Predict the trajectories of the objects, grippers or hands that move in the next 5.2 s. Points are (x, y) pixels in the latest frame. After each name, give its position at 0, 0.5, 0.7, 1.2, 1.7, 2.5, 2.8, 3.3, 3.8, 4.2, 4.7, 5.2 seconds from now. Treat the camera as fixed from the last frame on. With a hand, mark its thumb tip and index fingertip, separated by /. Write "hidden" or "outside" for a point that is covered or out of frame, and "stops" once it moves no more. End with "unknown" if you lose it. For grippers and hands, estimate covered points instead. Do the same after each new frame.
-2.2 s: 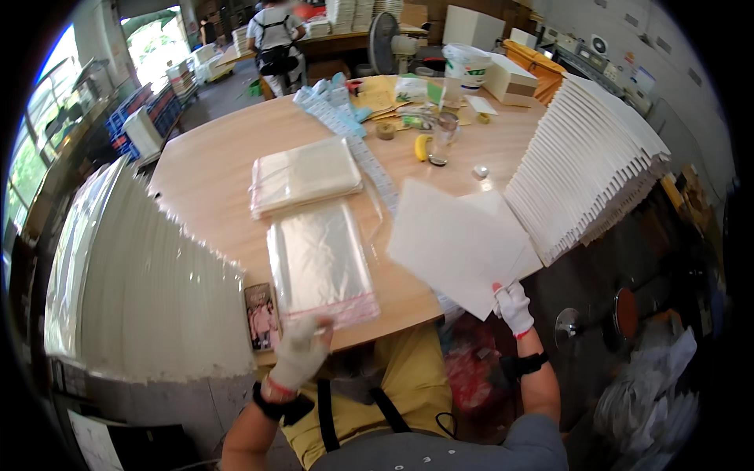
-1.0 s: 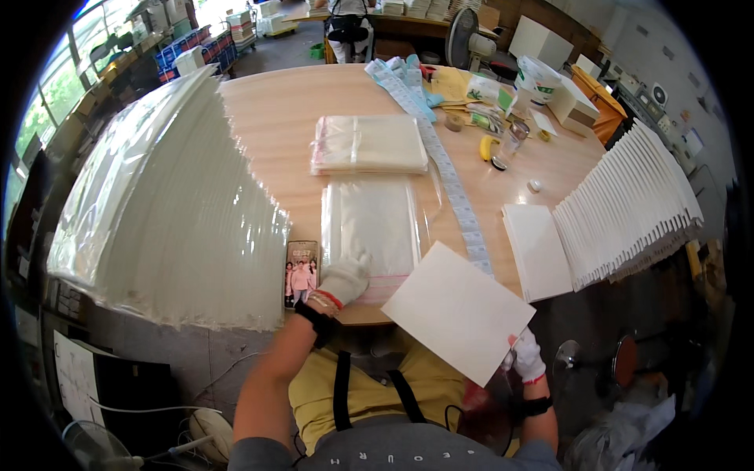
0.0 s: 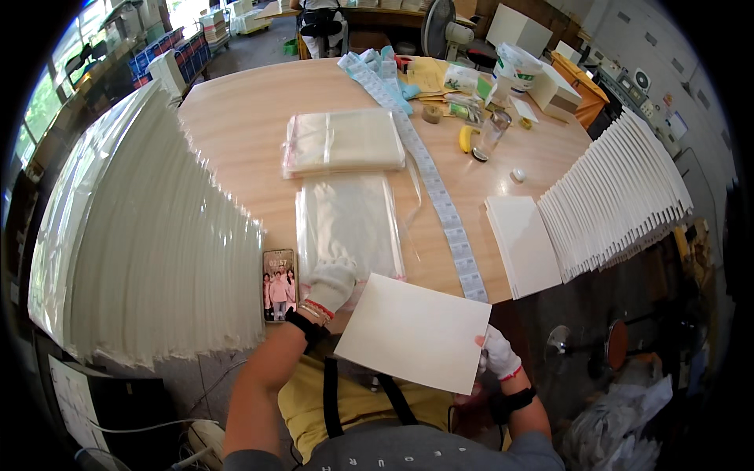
white board: (416, 332) (416, 300) (421, 312) (396, 317) (385, 275) (386, 277) (386, 273) (381, 289) (383, 287) (383, 287) (381, 292) (385, 293)
clear plastic bag: (348, 235) (346, 235) (349, 240) (381, 278) (385, 281) (387, 284) (386, 279) (381, 289) (383, 287) (383, 287) (381, 292) (385, 293)
long strip of labels: (430, 177) (430, 177) (430, 177) (430, 177) (430, 177) (430, 177) (430, 177) (430, 177) (447, 203) (446, 191) (432, 179) (432, 179)
small barcode sticker: hidden hidden hidden hidden hidden hidden hidden hidden hidden (479, 313) (401, 248) (398, 247)
left hand: (349, 276)/(347, 272) (341, 272)/(340, 279) (351, 299)/(350, 299) (393, 359)/(395, 355) (360, 347)/(363, 341) (340, 354)/(339, 352) (351, 345)/(353, 342) (339, 339)/(334, 348) (397, 325)/(390, 334) (466, 307)/(456, 316) (356, 341)/(352, 336) (357, 346)/(356, 337)
right hand: (478, 334)/(464, 331) (464, 329)/(459, 324) (464, 350)/(461, 342) (423, 363)/(419, 358) (409, 345)/(404, 349) (510, 355)/(506, 350) (433, 330)/(433, 325) (432, 323)/(437, 326) (474, 312)/(477, 311) (491, 327)/(491, 320) (417, 241)/(413, 242) (419, 247)/(430, 244)

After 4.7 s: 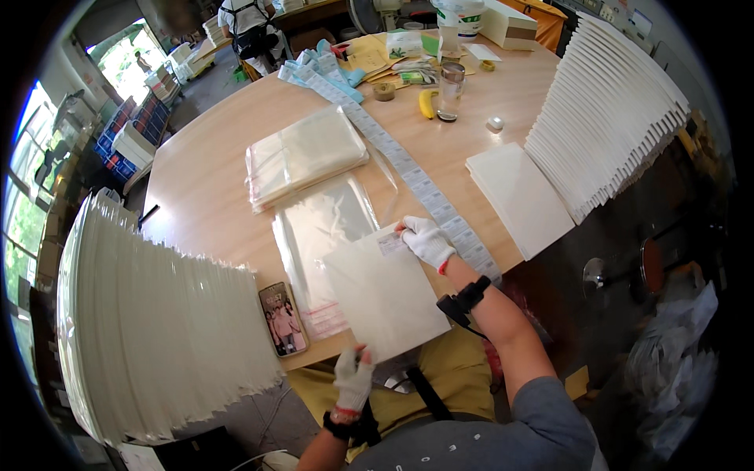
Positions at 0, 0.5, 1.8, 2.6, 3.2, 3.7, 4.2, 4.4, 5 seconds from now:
white board: (384, 294) (388, 295) (68, 330) stops
white board: (521, 198) (521, 198) (521, 198) (526, 187) (427, 323) (414, 292) (410, 310) (400, 310) (380, 280)
clear plastic bag: (384, 294) (388, 295) (68, 330) stops
clear plastic bag: (318, 233) (318, 233) (318, 233) (318, 233) (335, 244) (331, 245) (356, 254) (387, 279) (382, 287)
right hand: (404, 232)/(401, 234) (409, 237)/(420, 229) (417, 285)/(411, 283) (565, 218)/(559, 229) (493, 318)/(481, 314) (465, 319)/(461, 319) (453, 348)/(450, 345) (429, 351)/(424, 349) (394, 358)/(396, 354)

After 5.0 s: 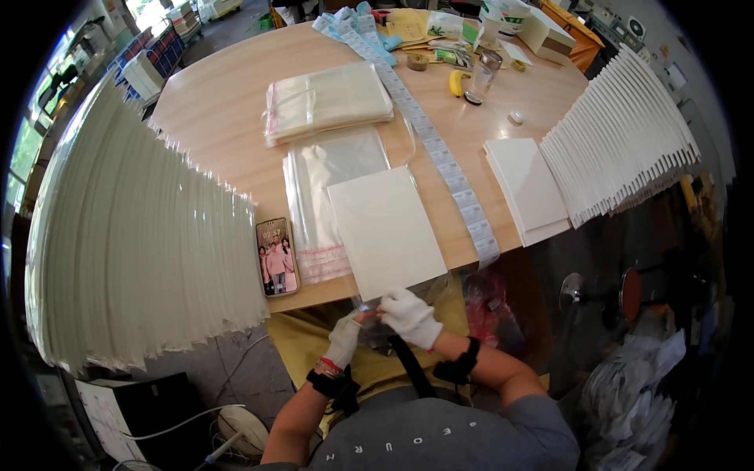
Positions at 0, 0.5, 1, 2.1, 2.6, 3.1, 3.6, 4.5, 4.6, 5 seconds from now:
white board: (386, 232) (387, 232) (398, 229) (391, 244) (391, 244) (388, 256) (388, 247) (53, 214) stops
clear plastic bag: (388, 239) (387, 241) (395, 237) (391, 244) (391, 244) (388, 256) (388, 247) (53, 214) stops
small barcode sticker: hidden hidden hidden (478, 275) (474, 238) (390, 205) (392, 193) hidden hidden hidden
left hand: (360, 316)/(374, 314) (349, 317)/(361, 325) (361, 313)/(360, 311) (447, 260)/(446, 276) (455, 278)/(453, 282) (354, 315)/(353, 309) (359, 308)/(351, 284) unknown
right hand: (384, 314)/(387, 311) (558, 265)/(554, 267) (442, 295)/(442, 289) (493, 269)/(490, 264) (487, 239)/(487, 234) (399, 195)/(402, 193) (429, 265)/(424, 243) (225, 224)/(213, 216) (374, 234)/(370, 226) (522, 228)/(537, 211)

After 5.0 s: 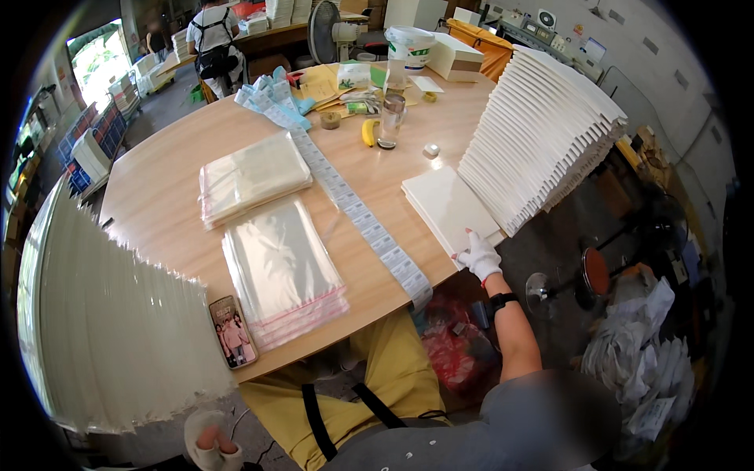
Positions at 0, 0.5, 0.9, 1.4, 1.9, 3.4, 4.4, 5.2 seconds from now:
white board: (451, 210) (454, 202) (422, 244) (357, 305) (356, 304) (326, 294) (327, 305) (327, 305)
clear plastic bag: (283, 268) (283, 268) (281, 266) (277, 257) (305, 262) (328, 300) stops
left hand: (220, 429)/(217, 422) (283, 329)/(284, 317) (283, 291)/(279, 288) (273, 292)/(277, 294) (350, 311)/(347, 297) (307, 376)/(307, 373) (298, 368)/(293, 376) (410, 300)/(410, 311)
right hand: (458, 254)/(468, 233) (495, 220)/(486, 233) (465, 273)/(458, 270) (403, 331)/(400, 337) (392, 339)/(390, 348) (478, 341)/(478, 340) (432, 304)/(437, 304) (440, 301)/(438, 294)

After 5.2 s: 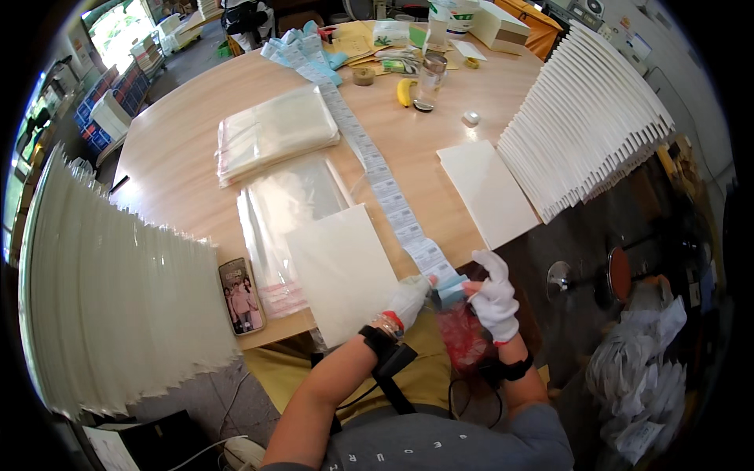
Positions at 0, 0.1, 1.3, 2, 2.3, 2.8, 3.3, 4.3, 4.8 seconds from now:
white board: (343, 273) (343, 273) (190, 256) (25, 288) stops
white board: (488, 192) (488, 192) (488, 192) (488, 192) (490, 190) (489, 188) (431, 251) (381, 269) (368, 296)
clear plastic bag: (343, 273) (343, 273) (190, 256) (25, 288) stops
clear plastic bag: (285, 212) (285, 212) (285, 212) (285, 212) (285, 212) (285, 212) (297, 222) (296, 240) (331, 246)
small barcode sticker: (449, 283) (429, 249) (177, 106) hidden hidden hidden hidden hidden hidden
left hand: (433, 278)/(432, 290) (424, 295)/(424, 298) (193, 417)/(155, 397) unknown
right hand: (466, 285)/(465, 279) (439, 254)/(434, 246) (314, 284)/(291, 247) (194, 290)/(178, 284) (484, 247)/(491, 234) (530, 227)/(523, 235) (496, 272)/(484, 263) (419, 309)/(410, 312) (398, 339)/(394, 334)

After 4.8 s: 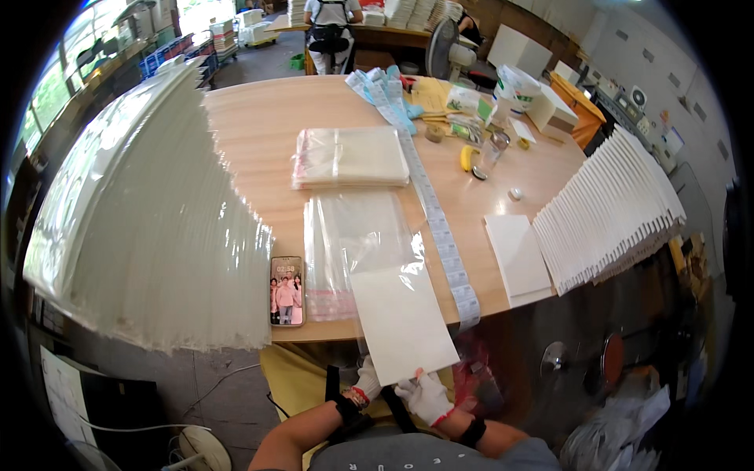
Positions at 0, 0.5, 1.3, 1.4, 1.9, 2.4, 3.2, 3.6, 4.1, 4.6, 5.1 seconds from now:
white board: (403, 323) (394, 285) (393, 288) (392, 288) (394, 292) (386, 304) (386, 304) (386, 308) (392, 309) (345, 216) (108, 165)
clear plastic bag: (383, 271) (394, 290) (392, 295) (391, 295) (393, 296) (386, 304) (386, 304) (386, 308) (392, 309) (345, 216) (108, 165)
long strip of labels: (429, 206) (429, 206) (429, 206) (429, 206) (429, 206) (448, 223) (444, 215) (433, 198) stops
small barcode sticker: hidden hidden hidden hidden hidden hidden (488, 330) (408, 265) (406, 264) hidden hidden
left hand: (391, 355)/(393, 347) (368, 359)/(368, 350) (346, 360)/(349, 359) (342, 358)/(342, 345) (355, 360)/(355, 359) (336, 348)/(330, 355) (461, 323)/(458, 330) (353, 353)/(352, 349) (369, 357)/(369, 345) (290, 382)/(268, 335) (34, 233)/(43, 211)
right hand: (419, 367)/(416, 362) (413, 350)/(403, 353) (509, 358)/(510, 355) (482, 368)/(483, 362) (446, 348)/(444, 346) (467, 325)/(474, 326) (500, 331)/(500, 326) (420, 260)/(417, 260) (430, 260)/(439, 260) (415, 288)/(409, 255) (108, 169)/(111, 168)

